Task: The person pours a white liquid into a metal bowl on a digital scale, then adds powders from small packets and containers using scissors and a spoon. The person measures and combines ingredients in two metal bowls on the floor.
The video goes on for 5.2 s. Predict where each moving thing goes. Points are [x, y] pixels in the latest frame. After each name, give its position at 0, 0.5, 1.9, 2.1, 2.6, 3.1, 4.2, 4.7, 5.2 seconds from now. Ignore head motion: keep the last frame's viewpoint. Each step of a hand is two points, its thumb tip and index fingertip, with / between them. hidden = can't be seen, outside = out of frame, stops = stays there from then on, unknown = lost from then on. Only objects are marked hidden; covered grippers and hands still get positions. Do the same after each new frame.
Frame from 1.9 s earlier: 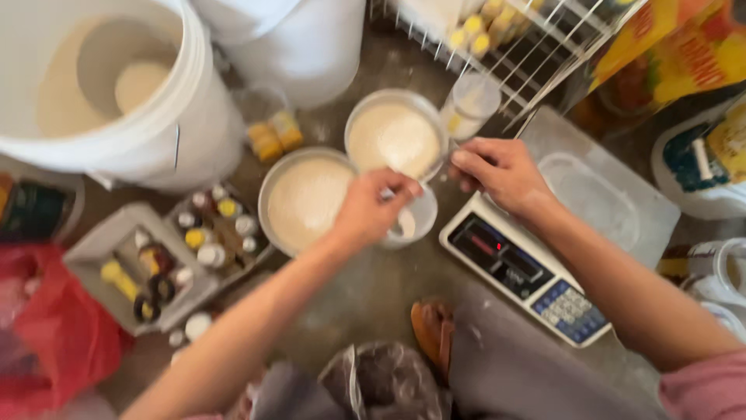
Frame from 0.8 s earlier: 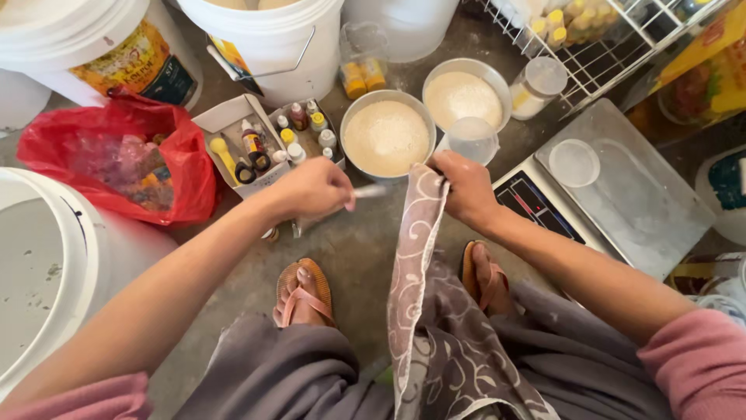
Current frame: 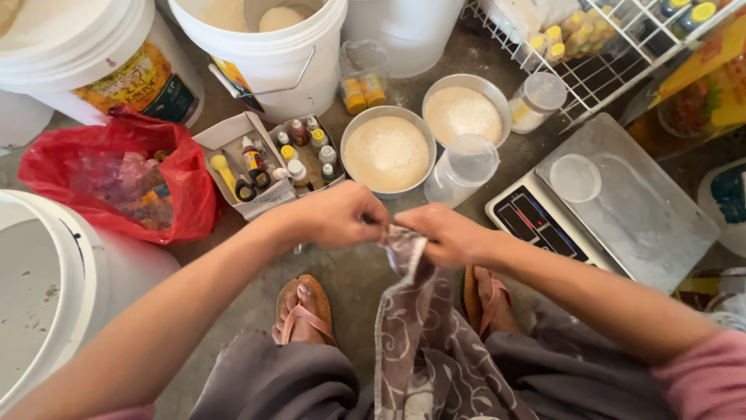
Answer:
metal spoon: [385, 228] [359, 210] [384, 222] [372, 184] [519, 131] [579, 190] stops
brown patterned cloth: [422, 333] [437, 327] [429, 338] [442, 338] [412, 350] stops
plastic bag of white powder: [520, 16] [520, 16] [520, 16] [520, 16] [520, 16] [520, 16] outside [474, 50] [380, 157]
left hand: [375, 237]/[380, 238] [335, 218]/[338, 218] [355, 223]/[358, 224] [338, 191]/[340, 201] [429, 117]/[421, 95] [425, 100]/[424, 96] [412, 115]/[419, 120] [398, 64]/[459, 84] [339, 177]/[349, 134]
right hand: [409, 244]/[396, 238] [448, 228]/[442, 226] [430, 241]/[429, 223] [449, 248]/[431, 210] [565, 138]/[559, 146] [604, 130]/[610, 128] outside [520, 82]/[520, 83] [475, 105]/[486, 58]

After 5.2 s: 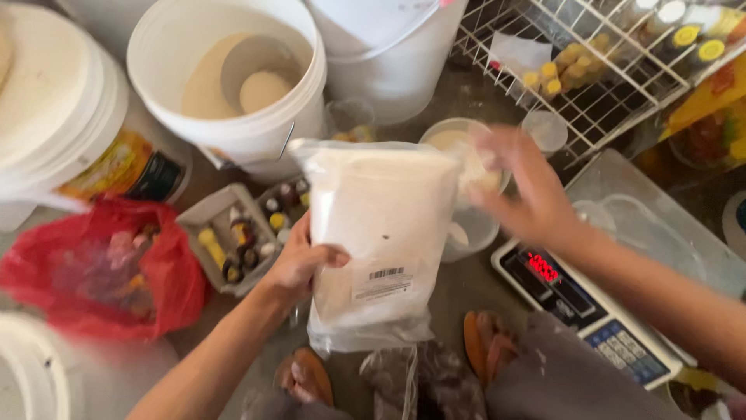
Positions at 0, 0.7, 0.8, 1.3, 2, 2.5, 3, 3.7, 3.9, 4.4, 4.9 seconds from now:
plastic bag of white powder: [375, 243] [406, 279] [412, 277] [344, 321] [362, 345] [381, 321] [380, 324] [378, 320] [377, 321] [384, 318] [399, 321]
black-handled scissors: [237, 259] [237, 259] [237, 259] [237, 259] [242, 290] [301, 211] [484, 247] [475, 259] [465, 269] [469, 283] [454, 303]
left hand: [335, 264]/[343, 212] [333, 267]/[355, 254] [327, 287]/[351, 267] [278, 353]/[285, 322] [379, 368]/[369, 348] [393, 332]/[382, 315] [393, 281]/[384, 276] [424, 270]/[419, 264] [426, 278]/[420, 273] [433, 285]/[432, 280] [454, 296]/[453, 289]
right hand: [468, 190]/[474, 142] [483, 174]/[480, 171] [490, 167]/[487, 166] [464, 295]/[461, 286] [240, 297]/[252, 270] [334, 215]/[333, 207] [509, 279]/[502, 225] [504, 282]/[500, 237] [487, 295]/[482, 245] [495, 321]/[490, 260] [485, 330]/[486, 286]

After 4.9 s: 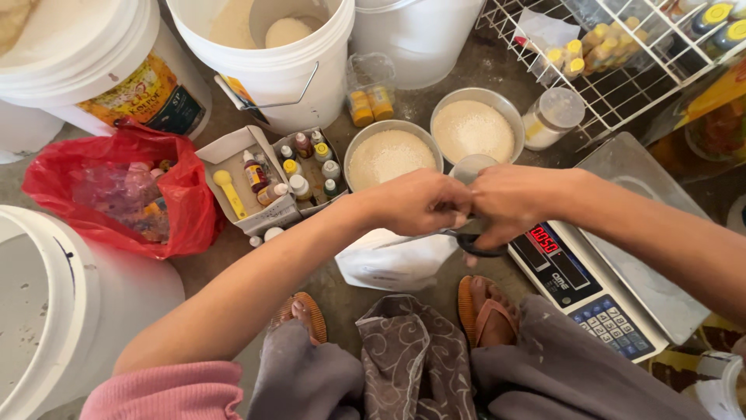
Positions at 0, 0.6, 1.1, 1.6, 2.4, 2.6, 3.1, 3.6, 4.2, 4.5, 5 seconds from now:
plastic bag of white powder: [394, 257] [402, 258] [396, 261] [386, 267] [378, 259] [378, 259] [378, 259] [412, 262] [402, 270] [393, 269] [404, 269]
black-handled scissors: [452, 232] [447, 244] [427, 251] [403, 251] [381, 229] [377, 228] [379, 232] [328, 189] [268, 199] stops
long clear plastic strip: hidden hidden hidden hidden [180, 135] [82, 161] [157, 162] stops
left hand: [454, 223]/[454, 217] [466, 207]/[467, 203] [481, 190]/[476, 189] [503, 180]/[495, 180] outside outside [294, 191]/[301, 175] [387, 244]/[391, 231] [379, 236]/[386, 241] [368, 245]/[386, 243] [359, 253]/[358, 253]
right hand: [479, 260]/[484, 222] [445, 269]/[436, 227] [425, 264]/[416, 218] [414, 258]/[397, 216] [390, 256]/[407, 222] [389, 255]/[406, 222] [392, 263]/[412, 229] [330, 205]/[343, 195] [395, 245]/[393, 238] [437, 281]/[427, 245] [458, 273]/[463, 253]

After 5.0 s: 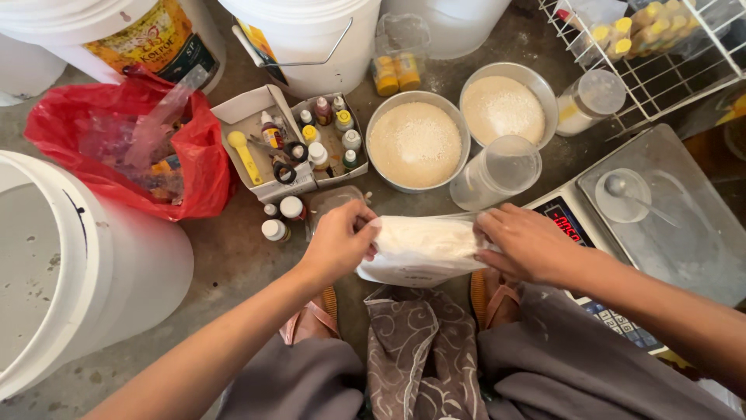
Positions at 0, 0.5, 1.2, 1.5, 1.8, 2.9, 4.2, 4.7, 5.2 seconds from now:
plastic bag of white powder: [422, 247] [422, 250] [424, 233] [423, 209] [423, 198] [421, 206] [415, 209] stops
left hand: [374, 226]/[372, 226] [364, 229]/[367, 240] [361, 232]/[367, 237] [354, 205]/[357, 204] [358, 190]/[369, 189] [387, 200]/[368, 193] [354, 204]/[362, 204] [358, 200]/[363, 200] [362, 194]/[372, 199]
right hand: [476, 256]/[483, 236] [484, 265]/[483, 241] [493, 227]/[487, 226] [491, 214]/[493, 212] [489, 191]/[486, 190] [476, 212]/[476, 197] [465, 232]/[474, 216] [471, 227]/[479, 210] [472, 204]/[464, 203]

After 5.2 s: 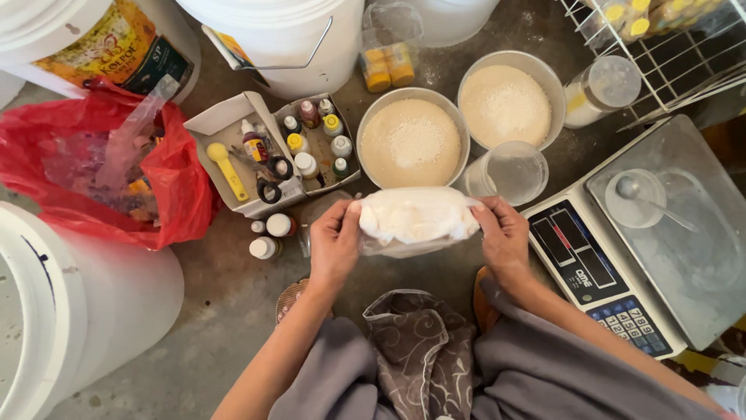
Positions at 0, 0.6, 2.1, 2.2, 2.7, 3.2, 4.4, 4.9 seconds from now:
plastic bag of white powder: [416, 220] [412, 226] [408, 250] [409, 246] [424, 222] [435, 235] [397, 236] [393, 237]
black-handled scissors: [268, 177] [268, 177] [264, 179] [267, 170] [520, 119] [519, 160] [433, 210] [426, 213]
left hand: [356, 204]/[367, 208] [345, 193]/[344, 201] [372, 239]/[371, 224] [372, 240]/[370, 229] [458, 236]/[453, 212] [452, 236]/[451, 217] [377, 209]/[375, 206] [376, 209]/[378, 207]
right hand: [476, 208]/[467, 207] [465, 211]/[460, 216] [281, 184]/[282, 174] [288, 176]/[287, 163] [538, 153]/[526, 148] [515, 200]/[517, 177] [461, 246]/[471, 188] [455, 250]/[452, 186]

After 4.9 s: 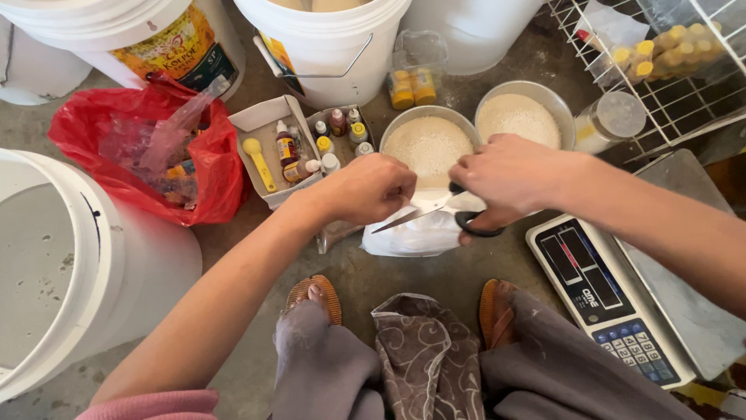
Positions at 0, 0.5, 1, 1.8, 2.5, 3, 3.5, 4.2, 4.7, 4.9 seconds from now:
plastic bag of white powder: [410, 228] [410, 227] [410, 227] [417, 229] [429, 227] [431, 220] [420, 234] [540, 251] [629, 258] [632, 264]
black-handled scissors: [443, 208] [437, 203] [433, 206] [401, 221] [407, 202] [288, 162] stops
left hand: [397, 201]/[399, 199] [397, 204]/[397, 199] [398, 206]/[401, 201] [410, 163]/[408, 161] [389, 264]/[365, 192] [401, 263]/[387, 201] [397, 225]/[392, 201] [486, 213]/[492, 203] [593, 250]/[593, 201] [578, 242]/[581, 216]
right hand: [467, 242]/[468, 186] [459, 238]/[460, 182] [448, 242]/[452, 183] [421, 249]/[433, 209] [413, 221]/[422, 205] [334, 181]/[323, 148] [435, 232]/[460, 230] [571, 255]/[612, 280] [677, 236]/[701, 266] [637, 197]/[666, 216]

